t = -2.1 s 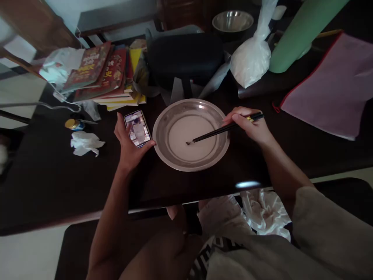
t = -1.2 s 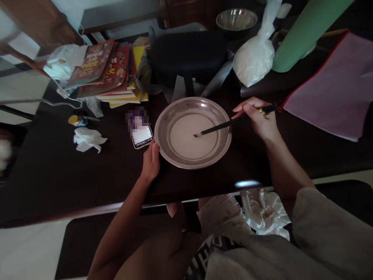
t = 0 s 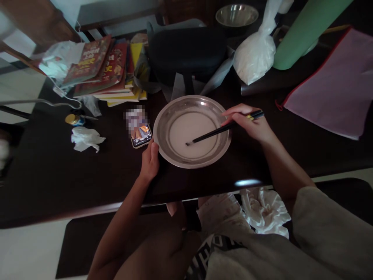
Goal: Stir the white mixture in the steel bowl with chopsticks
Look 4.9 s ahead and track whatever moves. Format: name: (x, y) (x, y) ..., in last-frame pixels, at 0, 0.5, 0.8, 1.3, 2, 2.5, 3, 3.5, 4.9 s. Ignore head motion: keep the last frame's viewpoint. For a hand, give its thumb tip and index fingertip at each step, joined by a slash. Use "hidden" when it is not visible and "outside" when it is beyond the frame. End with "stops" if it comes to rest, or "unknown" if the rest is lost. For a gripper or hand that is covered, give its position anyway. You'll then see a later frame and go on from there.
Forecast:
pair of black chopsticks: (225, 128) (229, 121) (227, 122) (235, 122) (235, 123) (224, 128) (230, 122) (230, 127) (233, 122)
right hand: (233, 115)/(224, 114) (235, 111)/(227, 113) (234, 113)/(227, 112) (241, 107)/(231, 109) (240, 108)/(231, 110) (231, 117)/(224, 118) (236, 112)/(228, 114) (235, 113)/(228, 117) (239, 109)/(229, 114)

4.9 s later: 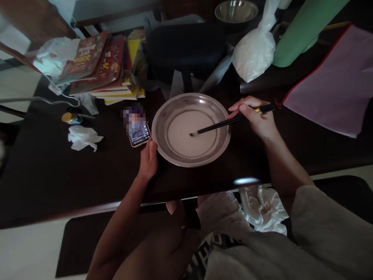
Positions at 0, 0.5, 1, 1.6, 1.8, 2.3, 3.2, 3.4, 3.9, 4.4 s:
pair of black chopsticks: (231, 121) (227, 127) (223, 124) (228, 127) (227, 121) (231, 123) (223, 125) (232, 123) (225, 128) (228, 121)
right hand: (237, 107)/(228, 112) (232, 113)/(224, 117) (228, 117)/(222, 120) (233, 112)/(225, 118) (232, 113)/(223, 116) (236, 109)/(227, 115) (228, 118)/(221, 121) (237, 108)/(229, 114) (231, 115)/(224, 120) (233, 111)/(226, 117)

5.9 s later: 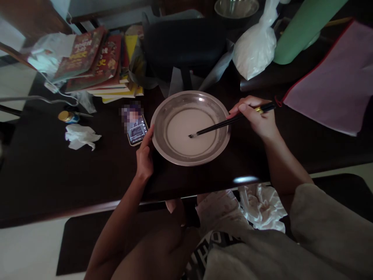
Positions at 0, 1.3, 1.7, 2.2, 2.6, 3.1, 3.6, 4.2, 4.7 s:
pair of black chopsticks: (232, 121) (224, 125) (225, 123) (230, 121) (226, 121) (229, 118) (232, 120) (229, 119) (229, 122)
left hand: (147, 146)/(152, 127) (151, 143)/(153, 127) (153, 140)/(153, 125) (152, 141)/(152, 126) (155, 142)/(149, 121) (147, 137)/(127, 117) (157, 146)/(151, 130) (155, 146)/(148, 132) (155, 146)/(149, 133)
right hand: (236, 107)/(229, 114) (229, 112)/(223, 121) (230, 112)/(224, 120) (234, 107)/(227, 117) (232, 108)/(225, 117) (234, 107)/(226, 116) (237, 104)/(230, 114) (235, 106)/(227, 115) (235, 107)/(227, 117)

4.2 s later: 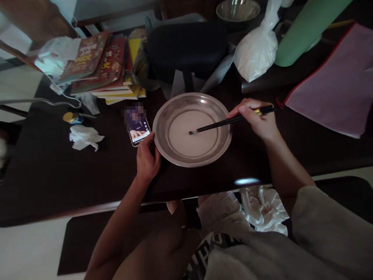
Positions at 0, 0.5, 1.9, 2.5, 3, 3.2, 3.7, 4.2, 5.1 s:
left hand: (157, 147)/(151, 133) (158, 148)/(152, 134) (150, 148)/(152, 135) (150, 150)/(152, 135) stops
right hand: (237, 108)/(229, 117) (237, 109)/(229, 119) (235, 110)/(227, 120) (235, 110)/(227, 118) (234, 112)/(227, 122) (235, 110)/(227, 119) (237, 110)/(228, 119) (232, 115)/(225, 122) (238, 108)/(230, 117)

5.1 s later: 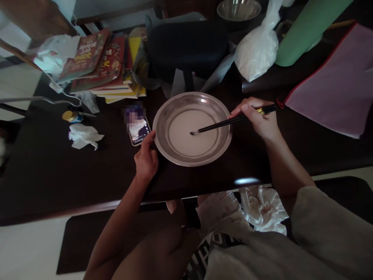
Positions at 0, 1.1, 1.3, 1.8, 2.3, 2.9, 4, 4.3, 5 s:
pair of black chopsticks: (233, 121) (233, 121) (226, 124) (232, 120) (226, 125) (233, 122) (232, 121) (229, 121) (227, 123)
right hand: (239, 107)/(230, 116) (239, 107)/(230, 117) (232, 113)/(225, 121) (237, 108)/(229, 117) (232, 113)/(225, 122) (237, 109)/(230, 118) (237, 108)/(230, 118) (234, 110)/(227, 119) (232, 113)/(225, 121)

